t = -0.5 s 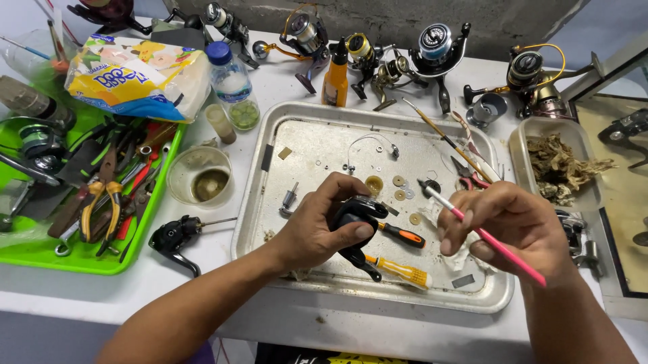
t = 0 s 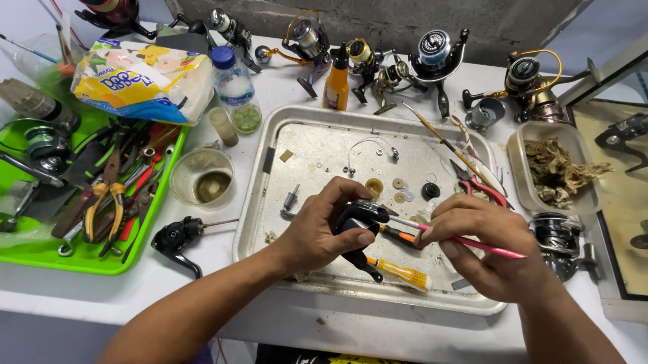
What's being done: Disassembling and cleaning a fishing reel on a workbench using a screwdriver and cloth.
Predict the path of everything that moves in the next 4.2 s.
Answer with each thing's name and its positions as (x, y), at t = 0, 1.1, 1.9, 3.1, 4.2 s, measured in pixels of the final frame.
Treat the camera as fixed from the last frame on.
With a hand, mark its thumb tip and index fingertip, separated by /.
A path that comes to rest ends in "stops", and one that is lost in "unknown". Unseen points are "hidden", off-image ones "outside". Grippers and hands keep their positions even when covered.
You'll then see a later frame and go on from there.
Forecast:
black fishing reel rotor: (358, 226) (356, 214) (319, 195) (345, 247) (344, 245)
pink-handled small brush: (458, 239) (490, 209) (407, 133) (415, 220) (436, 266)
silver bail wire with arm: (378, 142) (378, 142) (378, 142) (363, 205) (369, 214)
left hand: (372, 237)/(368, 200) (377, 236)/(364, 192) (294, 151)/(331, 154) (371, 211)/(372, 231) (363, 206)/(372, 228)
right hand: (441, 240)/(427, 236) (465, 202)/(446, 198) (399, 159)/(391, 133) (380, 240)/(381, 212) (419, 263)/(415, 250)

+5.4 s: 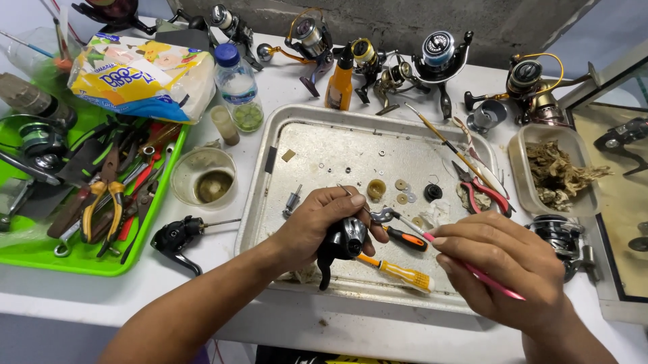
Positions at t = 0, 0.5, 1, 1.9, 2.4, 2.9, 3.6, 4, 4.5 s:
black fishing reel rotor: (342, 241) (353, 248) (348, 245) (335, 219) (336, 220) (336, 223) (343, 230) (346, 232) (351, 236)
pink-handled small brush: (458, 257) (451, 249) (457, 261) (414, 187) (416, 185) (446, 201) (446, 209) (442, 229) (429, 244)
silver bail wire with arm: (372, 213) (374, 219) (372, 216) (353, 188) (355, 189) (357, 192) (363, 202) (364, 204) (366, 207)
left hand: (363, 199)/(366, 221) (370, 213)/(380, 233) (368, 206)/(371, 228) (343, 178)/(350, 199) (345, 178)/(353, 201) (348, 180)/(355, 202) (355, 191)/(363, 213) (361, 194)/(370, 215) (364, 201)/(370, 220)
right hand: (441, 254)/(441, 242) (435, 248)/(428, 240) (439, 257)/(439, 248) (396, 186)/(391, 179) (397, 187)/(392, 181) (442, 205)/(438, 196) (438, 212)/(432, 204) (423, 223)/(424, 219) (414, 238)/(414, 231)

